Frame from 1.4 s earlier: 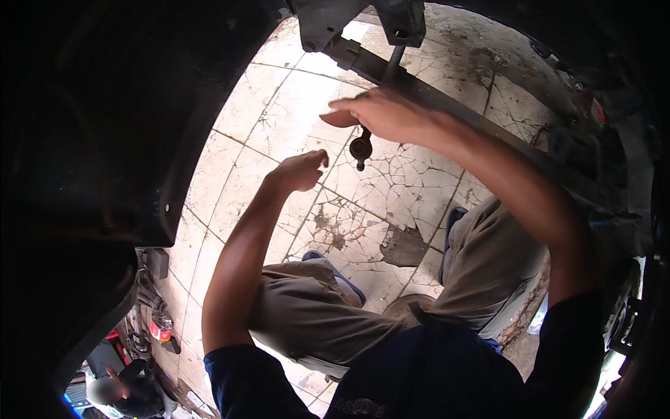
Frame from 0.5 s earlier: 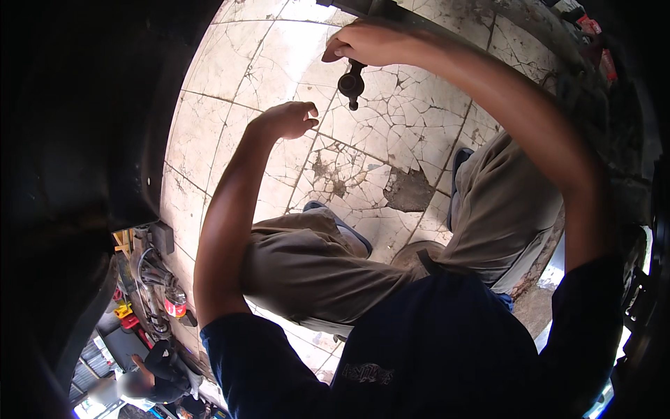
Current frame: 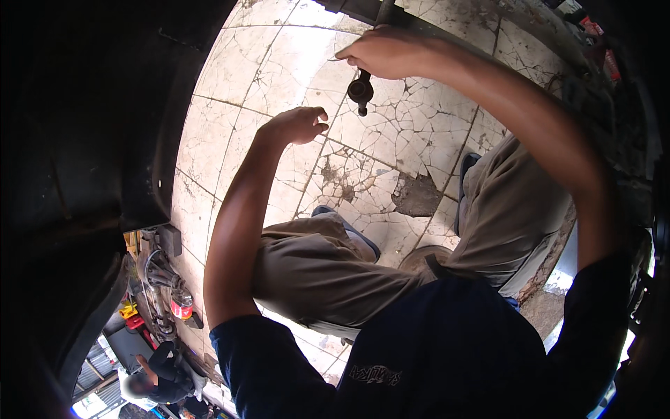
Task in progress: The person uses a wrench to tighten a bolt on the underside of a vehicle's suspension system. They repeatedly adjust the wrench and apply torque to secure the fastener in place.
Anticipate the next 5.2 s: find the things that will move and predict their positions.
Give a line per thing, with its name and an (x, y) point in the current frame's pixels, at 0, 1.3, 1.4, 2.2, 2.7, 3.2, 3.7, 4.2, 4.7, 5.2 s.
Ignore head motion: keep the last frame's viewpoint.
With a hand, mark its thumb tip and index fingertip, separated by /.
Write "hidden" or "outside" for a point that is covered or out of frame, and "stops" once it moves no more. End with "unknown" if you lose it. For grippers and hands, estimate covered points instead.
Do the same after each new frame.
reddish-brown piece of sandpaper: (338, 58) hidden hidden hidden hidden hidden hidden hidden (337, 112) (340, 112)
right hand: (354, 62)/(343, 58) (355, 99)/(357, 98) (356, 99)/(358, 99) (358, 99)/(358, 98) (354, 101)/(356, 101) (350, 105)/(354, 106) (352, 114)/(355, 113) (351, 110)/(356, 107) (346, 107)/(351, 105) (343, 113)/(354, 104)

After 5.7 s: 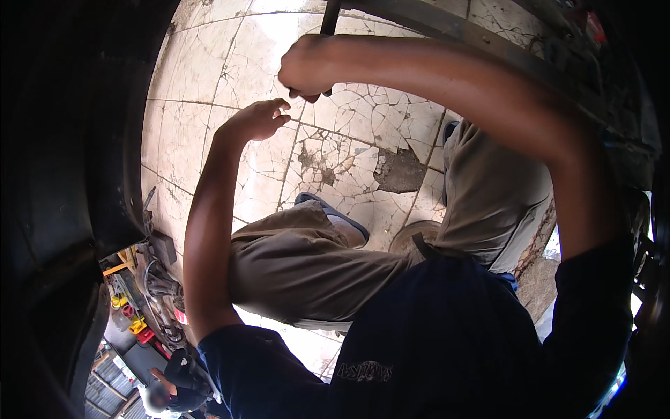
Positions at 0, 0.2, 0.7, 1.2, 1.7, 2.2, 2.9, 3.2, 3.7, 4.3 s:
reddish-brown piece of sandpaper: (304, 95) (298, 100) (301, 90) (303, 83) (304, 110) (300, 99) (298, 84) hidden hidden hidden
left hand: (288, 118)/(284, 109) (287, 117)/(284, 108) (291, 115)/(289, 107) (290, 116)/(286, 108) (288, 117)/(285, 108) (289, 119)/(286, 110) (293, 109)/(289, 93) (302, 112)/(299, 92) (310, 108)/(301, 92) (307, 100)/(301, 85)
right hand: (306, 91)/(316, 84) (299, 96)/(310, 90) (303, 87)/(312, 79) (314, 81)/(317, 77) (314, 96)/(319, 91) (314, 88)/(317, 85) (314, 77)/(318, 74) (312, 80)/(314, 79) (310, 87)/(314, 85) (317, 76)/(318, 76)

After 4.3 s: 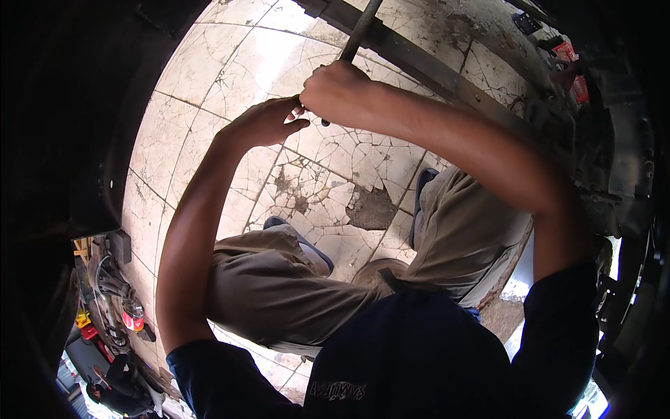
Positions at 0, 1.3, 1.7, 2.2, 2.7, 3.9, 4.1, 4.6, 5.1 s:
left hand: (307, 124)/(303, 108) (300, 125)/(300, 115) (309, 127)/(304, 113) (306, 132)/(311, 107) (277, 118)/(307, 101) (283, 118)/(309, 96) (281, 119)/(308, 100) stops

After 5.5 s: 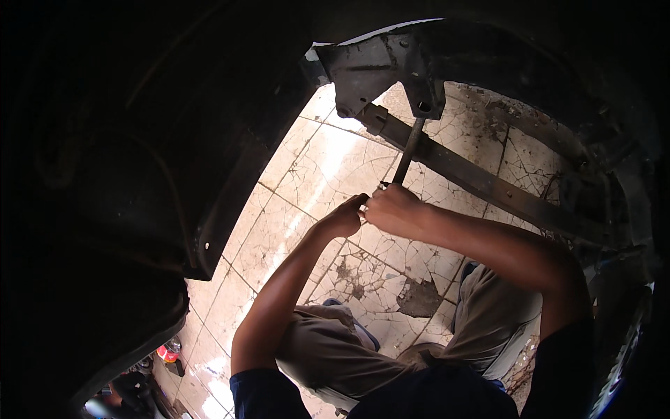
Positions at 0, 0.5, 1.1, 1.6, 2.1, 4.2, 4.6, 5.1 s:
reddish-brown piece of sandpaper: hidden hidden hidden (362, 230) hidden (371, 222) (375, 219) (375, 217)
left hand: (349, 218)/(370, 204) (354, 215)/(370, 203) (352, 213)/(369, 206) (346, 215)/(365, 207) (346, 209)/(366, 202) (363, 213)/(367, 212) (377, 214)/(377, 211) (365, 210)/(371, 210)

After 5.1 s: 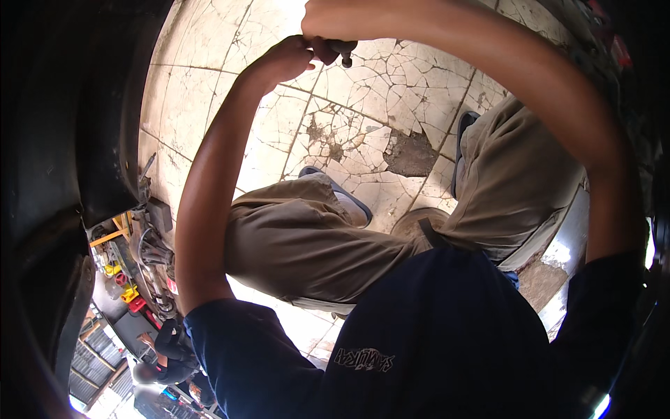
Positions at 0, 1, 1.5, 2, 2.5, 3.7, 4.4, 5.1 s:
reddish-brown piece of sandpaper: (325, 50) (325, 51) (318, 47) (330, 49) (325, 55) (316, 50) (309, 51) (328, 52)
left hand: (317, 50)/(328, 51) (310, 58)/(323, 56) (307, 61)/(322, 52) (311, 59)/(332, 54) (304, 58)/(327, 55) (296, 50)/(324, 56) (298, 48)/(310, 50) (298, 54)/(316, 54)
right hand: (330, 42)/(334, 46) (340, 41)/(334, 37) (340, 37)/(339, 31) (343, 41)/(345, 38) (335, 45)/(333, 40) (327, 40)/(331, 33) (325, 39)/(331, 33) (328, 50)/(334, 42)

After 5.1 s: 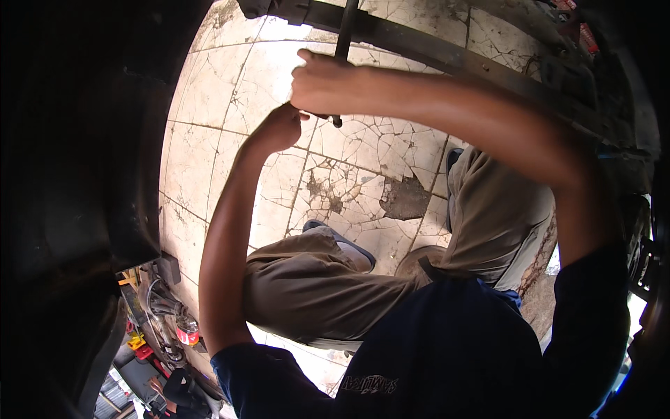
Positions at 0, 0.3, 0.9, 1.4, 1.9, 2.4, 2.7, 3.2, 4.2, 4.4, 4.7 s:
left hand: (293, 116)/(309, 114) (292, 121)/(307, 114) (284, 116)/(306, 114) (295, 113)/(318, 115) (304, 115)/(314, 116) (289, 114)/(312, 117) (304, 112)/(320, 112) (301, 110)/(318, 111) (303, 113)/(324, 115) (293, 118)/(315, 118) (299, 117)/(319, 119)

